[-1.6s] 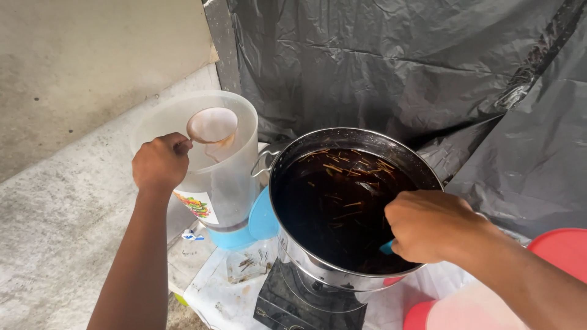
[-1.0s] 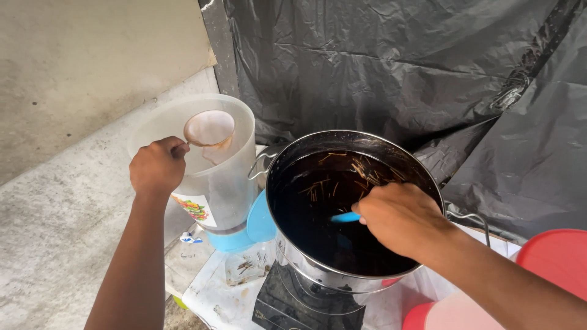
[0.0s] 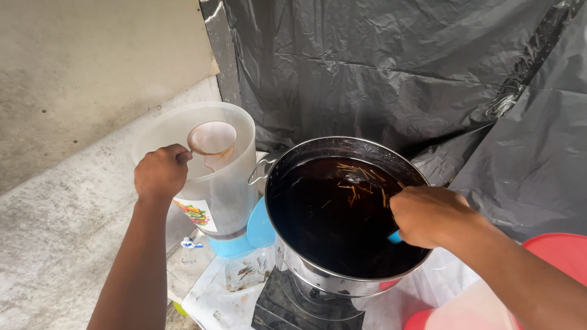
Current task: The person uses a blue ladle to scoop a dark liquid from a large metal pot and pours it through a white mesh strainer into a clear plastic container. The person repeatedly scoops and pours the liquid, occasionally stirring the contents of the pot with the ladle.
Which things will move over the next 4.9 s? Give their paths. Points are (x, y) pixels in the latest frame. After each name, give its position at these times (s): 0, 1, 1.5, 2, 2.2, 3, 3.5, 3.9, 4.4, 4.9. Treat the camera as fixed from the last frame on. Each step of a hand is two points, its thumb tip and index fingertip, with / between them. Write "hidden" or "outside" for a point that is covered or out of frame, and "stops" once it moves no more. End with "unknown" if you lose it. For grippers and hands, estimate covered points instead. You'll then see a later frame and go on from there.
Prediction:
blue plastic ladle: (395, 237) (348, 205) (383, 205) (390, 248) (373, 255) (354, 206) (387, 209) (394, 244) (358, 244) (350, 205)
right hand: (404, 228)/(412, 234) (371, 209)/(381, 212) (410, 205)/(417, 216) (408, 231)/(409, 248) (409, 243)/(401, 254) (384, 206)/(389, 218) (419, 203)/(419, 223) (419, 226)/(414, 246) (373, 243)/(396, 239) (372, 210)/(381, 214)

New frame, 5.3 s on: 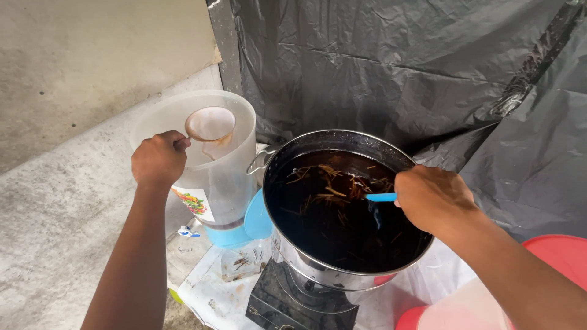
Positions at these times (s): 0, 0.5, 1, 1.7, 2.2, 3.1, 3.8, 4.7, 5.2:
blue plastic ladle: (379, 197) (367, 216) (352, 238) (371, 196) (362, 196) (346, 196) (402, 228) (338, 213) (382, 199)
right hand: (405, 201)/(413, 210) (400, 221)/(405, 240) (365, 239)/(386, 240) (402, 196)/(406, 211) (391, 219)/(394, 237) (375, 198)/(384, 208) (415, 221)/(420, 228) (364, 216)/(374, 220) (411, 197)/(416, 210)

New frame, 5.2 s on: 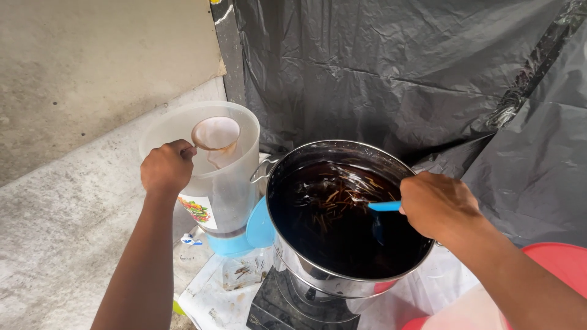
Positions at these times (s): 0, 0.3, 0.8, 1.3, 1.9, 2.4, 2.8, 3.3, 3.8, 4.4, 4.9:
blue plastic ladle: (382, 206) (401, 237) (358, 245) (354, 197) (404, 229) (365, 247) (351, 203) (390, 199) (396, 246) (341, 216) (380, 198)
right hand: (411, 205)/(416, 217) (414, 231)/(422, 234) (374, 240)/(387, 244) (383, 200)/(391, 209) (421, 227)/(435, 227) (381, 243)/(389, 242) (380, 204)/(381, 202) (418, 198)/(436, 210) (412, 247)/(431, 244) (369, 218)/(380, 223) (421, 204)/(420, 217)

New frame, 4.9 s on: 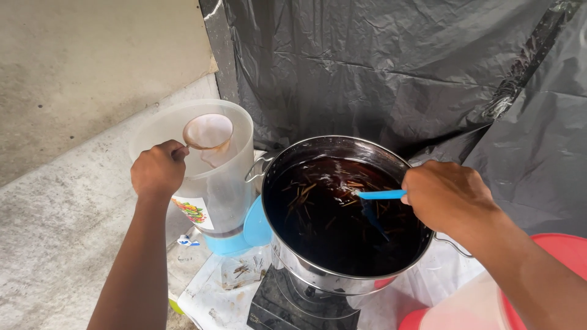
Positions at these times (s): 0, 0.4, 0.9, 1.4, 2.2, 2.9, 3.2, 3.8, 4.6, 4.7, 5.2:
blue plastic ladle: (377, 194) (395, 233) (359, 245) (354, 197) (396, 243) (337, 210) (331, 188) (366, 195) (343, 173) (342, 170) (329, 176)
right hand: (418, 200)/(418, 213) (439, 225)/(425, 238) (383, 248)/(402, 241) (386, 202)/(385, 204) (412, 241)/(431, 243) (384, 212)/(378, 208) (397, 194)/(395, 197) (435, 197)/(422, 213) (435, 190)/(427, 198) (436, 188)/(427, 194) (427, 179)/(427, 186)

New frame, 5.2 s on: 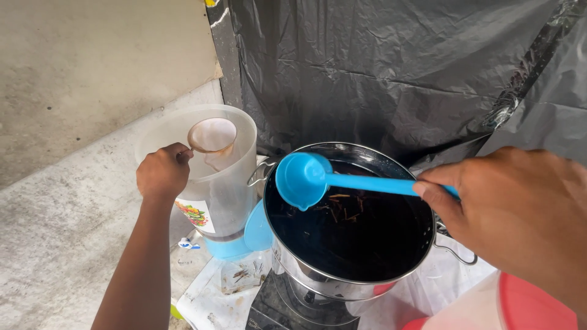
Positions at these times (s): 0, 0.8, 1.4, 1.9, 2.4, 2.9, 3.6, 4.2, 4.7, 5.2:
blue plastic ladle: (335, 181) (323, 206) (321, 204) (321, 205) (320, 206) (320, 203) (335, 174) (325, 204) (329, 215) (324, 178)
right hand: (431, 185)/(431, 193) (400, 211)/(403, 221) (395, 214)/(406, 227) (393, 215)/(412, 234) (393, 217)/(413, 239) (394, 215)/(410, 235) (421, 209)/(424, 221) (417, 231)/(419, 234) (421, 230)/(427, 244) (428, 220)/(417, 208)

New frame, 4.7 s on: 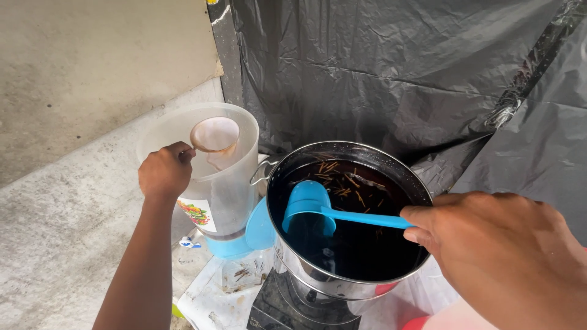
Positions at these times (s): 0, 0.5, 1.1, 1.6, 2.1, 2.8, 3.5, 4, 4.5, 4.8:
blue plastic ladle: (329, 213) (325, 176) (324, 216) (325, 213) (334, 171) (317, 205) (319, 194) (331, 166) (316, 204) (314, 213)
right hand: (421, 228)/(428, 241) (428, 218)/(418, 206) (418, 235)/(420, 241) (417, 235)/(415, 239) (434, 221)/(425, 216) (384, 231)/(413, 260) (378, 233)/(387, 232) (419, 231)/(402, 195) (394, 236)/(409, 257) (381, 245)/(400, 274)

